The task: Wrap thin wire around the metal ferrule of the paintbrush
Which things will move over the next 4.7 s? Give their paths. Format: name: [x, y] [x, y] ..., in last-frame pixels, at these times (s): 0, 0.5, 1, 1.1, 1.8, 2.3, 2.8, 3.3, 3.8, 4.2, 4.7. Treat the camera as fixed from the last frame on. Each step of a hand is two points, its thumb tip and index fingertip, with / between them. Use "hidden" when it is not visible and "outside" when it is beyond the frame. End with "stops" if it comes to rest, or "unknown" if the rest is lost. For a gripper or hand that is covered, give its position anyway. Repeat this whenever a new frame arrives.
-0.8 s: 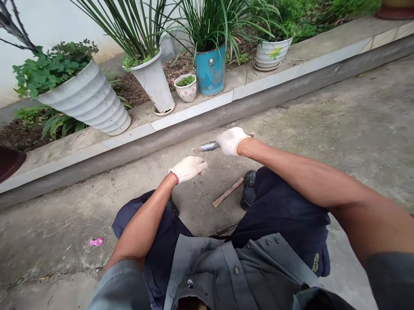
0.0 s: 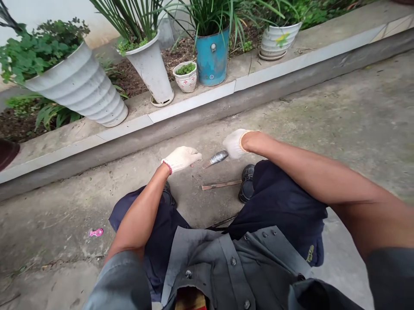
wooden brush-like stick wrapped with silver wire: [216, 138] [215, 139] [217, 139] [218, 139] [225, 156] [216, 143] [225, 151] [220, 150] [217, 143] [214, 138] [222, 157]
narrow wooden stick: [221, 184] [221, 187] [220, 186] [220, 189] [218, 187] [217, 191] [216, 197] [216, 200] [215, 202] [208, 207] [201, 212]

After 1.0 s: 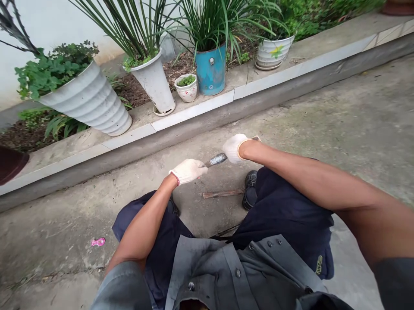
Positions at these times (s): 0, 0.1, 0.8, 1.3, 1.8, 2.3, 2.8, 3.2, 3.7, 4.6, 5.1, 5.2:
wooden brush-like stick wrapped with silver wire: [219, 147] [219, 146] [227, 163] [218, 151] [227, 159] [222, 157] [218, 151] [215, 146] [224, 164] [224, 167] [216, 152] [213, 147]
narrow wooden stick: [223, 194] [222, 196] [221, 194] [219, 198] [219, 204] [219, 207] [218, 210] [211, 215] [204, 220] [194, 223] stops
left hand: [206, 170]/[199, 178] [206, 167]/[202, 176] [202, 167]/[198, 173] [201, 163]/[201, 167] [203, 168]/[196, 177] unknown

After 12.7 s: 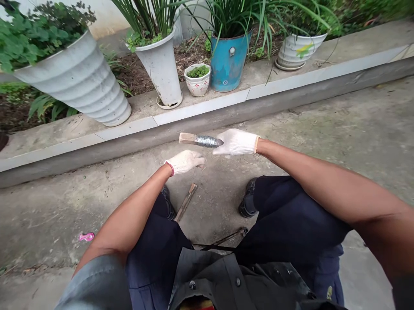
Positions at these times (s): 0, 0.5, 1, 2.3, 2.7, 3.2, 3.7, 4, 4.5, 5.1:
wooden brush-like stick wrapped with silver wire: [217, 143] [227, 167] [217, 148] [226, 175] [221, 147] [229, 179] [221, 155] [222, 153] [229, 164] [226, 153]
narrow wooden stick: [185, 203] [181, 201] [182, 202] [186, 197] [186, 196] [185, 195] [185, 196] [187, 194] [184, 194] [185, 189]
left hand: [204, 161]/[200, 168] [205, 165]/[198, 171] [200, 164]/[197, 171] [207, 162]/[197, 171] [213, 167]/[203, 176] [207, 164]/[201, 174] [213, 175]/[203, 181] [206, 167]/[203, 173] [212, 176]/[205, 183] [203, 162]/[204, 166]
right hand: [214, 153]/[222, 153] [232, 175]/[232, 172] [214, 159]/[223, 158] [234, 184]/[237, 180] [219, 157]/[227, 155] [237, 187]/[240, 182] [222, 163]/[226, 159] [219, 165]/[227, 163] [236, 172]/[236, 169] [223, 167]/[228, 167]

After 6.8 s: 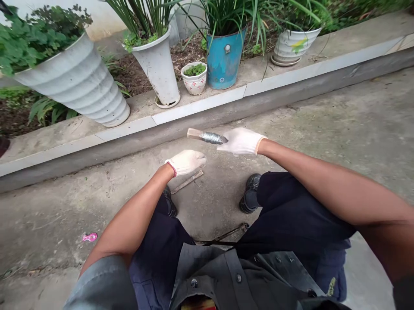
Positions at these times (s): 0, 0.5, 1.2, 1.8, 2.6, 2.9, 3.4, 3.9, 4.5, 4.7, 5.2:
wooden brush-like stick wrapped with silver wire: [223, 140] [231, 172] [223, 141] [231, 172] [229, 168] [229, 159] [228, 167] [227, 151] [229, 174] [231, 166] [221, 143]
narrow wooden stick: [187, 182] hidden hidden hidden [190, 169] [189, 164] [192, 162] [195, 160] [197, 161] [200, 161] [206, 161]
left hand: [205, 160]/[200, 167] [202, 160]/[199, 166] [202, 160]/[197, 166] [206, 165]/[198, 169] [202, 160]/[201, 165] [209, 171]/[200, 179] [204, 159]/[206, 161] [209, 167]/[205, 176] [202, 165]/[200, 171] [207, 171]/[199, 178] [209, 156]/[204, 168]
right hand: [218, 149]/[226, 149] [238, 182]/[243, 176] [219, 152]/[229, 152] [239, 179]/[241, 176] [234, 181]/[239, 176] [234, 168]/[236, 165] [231, 181]/[235, 177] [228, 158]/[233, 156] [235, 183]/[240, 177] [236, 173]/[239, 170] [216, 154]/[226, 153]

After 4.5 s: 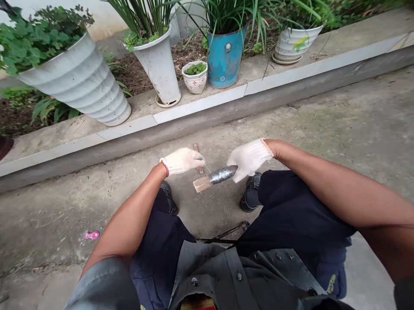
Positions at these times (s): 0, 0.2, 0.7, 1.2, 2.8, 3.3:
wooden brush-like stick wrapped with silver wire: [230, 171] [231, 164] [222, 141] [233, 170] [226, 134] [228, 167]
narrow wooden stick: [198, 158] [201, 159] [206, 159] [216, 156] [225, 160] [229, 173]
left hand: [203, 163]/[201, 169] [208, 169]/[200, 176] [209, 154]/[205, 166] [207, 169]/[201, 176] [214, 152]/[213, 160] [208, 170]/[202, 175]
right hand: [236, 180]/[240, 175] [237, 171]/[240, 168] [217, 151]/[227, 151] [238, 177]/[240, 173] [222, 142]/[229, 140] [232, 179]/[236, 173]

